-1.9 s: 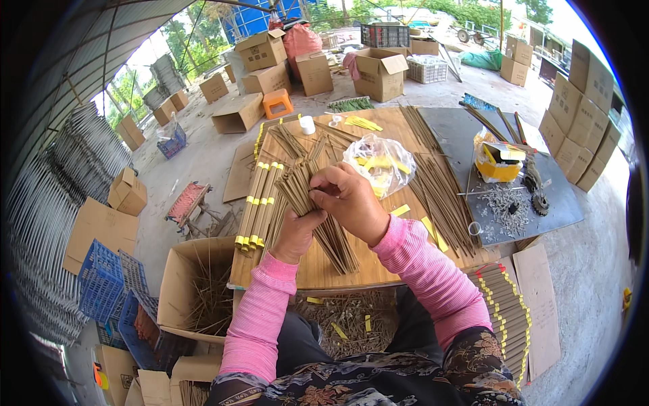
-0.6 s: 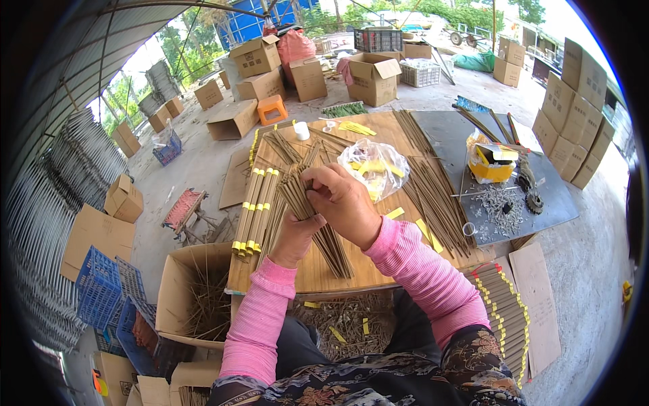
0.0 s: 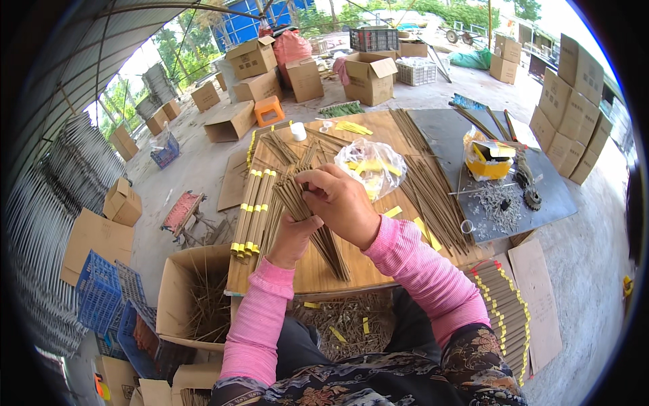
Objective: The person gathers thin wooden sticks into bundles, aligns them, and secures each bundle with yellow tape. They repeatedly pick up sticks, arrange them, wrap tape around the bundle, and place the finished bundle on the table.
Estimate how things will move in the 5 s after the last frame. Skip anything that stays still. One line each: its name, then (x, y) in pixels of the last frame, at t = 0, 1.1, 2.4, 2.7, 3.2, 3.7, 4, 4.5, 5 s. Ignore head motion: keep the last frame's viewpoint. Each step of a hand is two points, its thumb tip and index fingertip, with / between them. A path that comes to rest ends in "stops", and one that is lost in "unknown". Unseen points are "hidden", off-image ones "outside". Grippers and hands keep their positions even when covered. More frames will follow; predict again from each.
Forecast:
large bundle of thin wooden sticks: (313, 223) (315, 225) (318, 222) (308, 224) (293, 216) (299, 218) (300, 216) (311, 274) (322, 298)
single thin wooden stick: hidden (308, 208) (307, 93) (396, 153) (440, 191) (437, 213) hidden hidden hidden
left hand: (321, 217)/(319, 194) (326, 218)/(326, 205) (331, 219)/(321, 183) (320, 217)/(310, 187) (301, 203)/(286, 176) (306, 201)/(292, 179) (308, 198)/(303, 191) (299, 251)/(298, 223) (296, 292)/(315, 251)
right hand: (311, 197)/(304, 180) (307, 181)/(298, 166) outside (500, 36)/(498, 31) (461, 223)/(464, 226) (451, 248)/(453, 241) (404, 254)/(407, 241) (337, 318)/(332, 313) (351, 325)/(335, 330)

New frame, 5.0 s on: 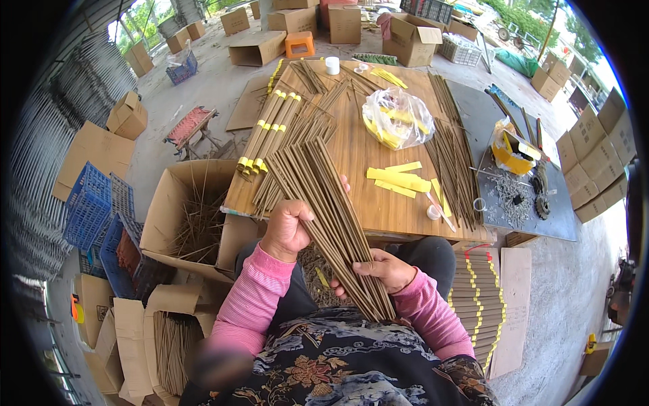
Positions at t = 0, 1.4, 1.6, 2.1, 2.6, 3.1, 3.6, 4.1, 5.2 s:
large bundle of thin wooden sticks: (333, 228) (337, 240) (333, 241) (329, 244) (328, 241) (340, 222) (336, 217) (309, 209) (324, 192)
single thin wooden stick: hidden hidden hidden (283, 286) (278, 303) (269, 271) hidden hidden hidden
left hand: (308, 214)/(337, 176) (312, 208)/(332, 184) (313, 210)/(331, 186) (312, 206)/(326, 189) (288, 265)/(302, 247) (279, 276)/(294, 282) (190, 198)/(209, 196) (318, 190)/(314, 180) (325, 163)/(326, 169)
right hand: (356, 265)/(337, 267) (362, 279)/(338, 267) (351, 281)/(332, 267) (338, 296)/(328, 280) (339, 299)/(328, 283) (343, 271)/(335, 254) (343, 270)/(332, 254) (322, 256)/(326, 245) (328, 235)/(334, 237)

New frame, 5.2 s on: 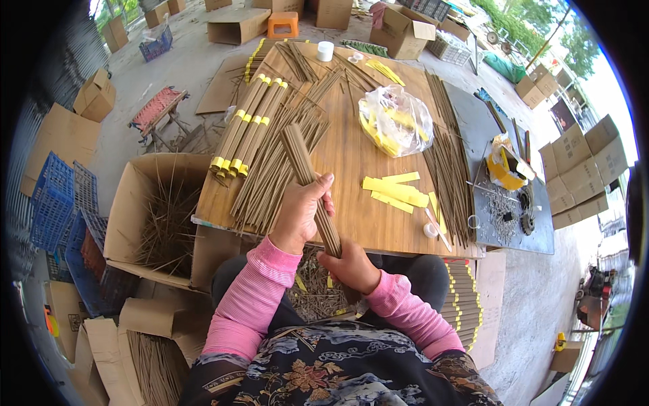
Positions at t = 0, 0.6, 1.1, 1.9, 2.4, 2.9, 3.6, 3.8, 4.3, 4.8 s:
large bundle of thin wooden sticks: (319, 209) (316, 216) (313, 223) (313, 218) (310, 220) (308, 219) (302, 214) (306, 216) (300, 216) (257, 205)
small bunch of thin wooden sticks: hidden hidden hidden hidden hidden hidden hidden hidden (322, 201) (322, 183)
left hand: (325, 176)/(324, 182) (319, 179)/(318, 187) (311, 173)/(311, 184) (318, 184)/(313, 184) (311, 181)/(308, 188) (311, 178)/(309, 188) (302, 176)/(302, 186) (300, 175)/(301, 186) (294, 176)/(298, 186) (243, 160)/(241, 171)
right hand: (321, 258)/(328, 259) (316, 263)/(319, 262) (316, 266)/(321, 264) (315, 261)/(322, 256) (312, 268)/(318, 266) (310, 264)/(319, 261) (318, 242)/(331, 236) (318, 239)/(328, 236) (322, 218)/(325, 223) (315, 190)/(326, 192)

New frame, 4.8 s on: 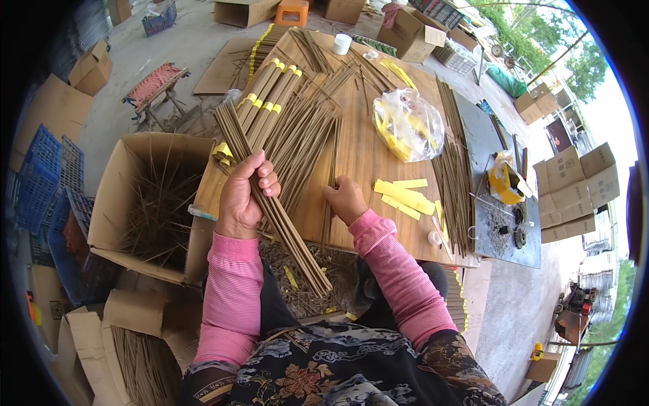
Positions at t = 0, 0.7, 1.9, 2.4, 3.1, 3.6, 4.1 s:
large bundle of thin wooden sticks: (270, 202) (311, 204) (322, 224) (332, 216) (311, 213) (284, 185) (308, 217)
left hand: (258, 150)/(254, 162) (315, 164)/(312, 171) (325, 171)/(323, 175) (301, 160)/(326, 168) (208, 146)/(205, 144) (302, 170)/(298, 177) (307, 165)/(305, 174)
right hand: (324, 187)/(334, 190) (319, 250)/(315, 254) (319, 269)/(329, 271) (332, 260)/(341, 263) (328, 266)/(336, 271) (312, 274)/(310, 266) (312, 272)/(312, 275)

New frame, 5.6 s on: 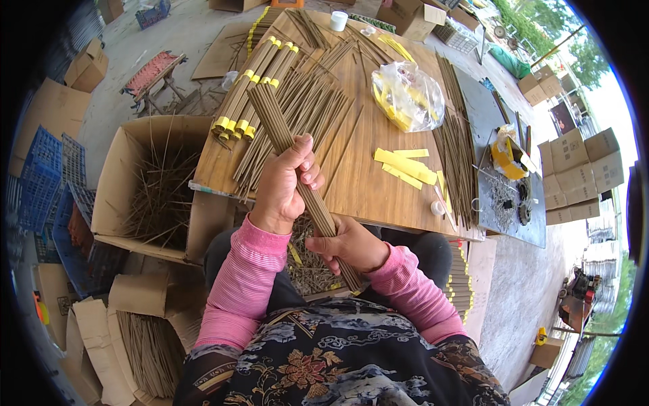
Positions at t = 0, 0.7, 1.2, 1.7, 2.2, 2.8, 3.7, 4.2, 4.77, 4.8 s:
large bundle of thin wooden sticks: (305, 186) (299, 178) (299, 178) (291, 174) (295, 176) (241, 162) (293, 175) stops
pair of thin wooden sticks: hidden hidden hidden hidden hidden (346, 228) (361, 158) stops
left hand: (303, 137)/(301, 149) (309, 145)/(304, 165) (304, 144)/(300, 158) (296, 138)/(291, 155) (299, 139)/(297, 155) (212, 118)/(222, 137) (290, 135)/(292, 147) stops
right hand: (309, 242)/(320, 244) (308, 231)/(322, 226) (308, 240)/(321, 239) (315, 224)/(332, 210) (324, 218)/(334, 214) (380, 265)/(383, 256) (302, 232)/(309, 236) (303, 223)/(316, 226) (302, 229)/(314, 233) (301, 232)/(312, 237)

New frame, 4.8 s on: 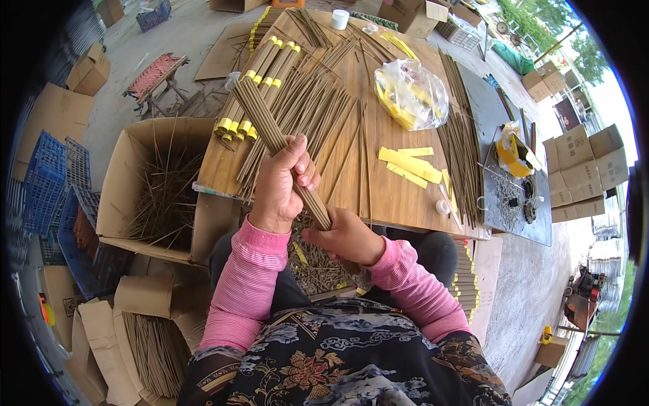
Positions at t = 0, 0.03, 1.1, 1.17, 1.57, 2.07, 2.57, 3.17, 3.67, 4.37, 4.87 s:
large bundle of thin wooden sticks: (299, 178) (299, 178) (289, 169) (289, 169) (292, 166) (301, 175) (297, 180) (266, 168) (254, 166) (260, 169) (286, 172)
small bunch of thin wooden sticks: hidden hidden hidden hidden hidden hidden hidden (345, 219) (373, 202) (333, 152) hidden
left hand: (297, 136)/(296, 149) (297, 135)/(296, 149) (288, 134)/(291, 162) (290, 135)/(293, 161) (298, 141)/(303, 156) (300, 140)/(307, 159) (279, 131)/(288, 151) (237, 122)/(247, 139) (221, 121)/(229, 140) (238, 136)/(245, 156) (264, 122)/(270, 146)
right hand: (306, 230)/(318, 233) (305, 233)/(316, 237) (316, 223)/(328, 208) (319, 220)/(330, 205) (321, 220)/(336, 210) (324, 221)/(332, 213) (330, 225)/(337, 223) (380, 259)/(386, 252) (414, 264)/(421, 258) (339, 167)/(351, 158) (311, 222)/(324, 213)

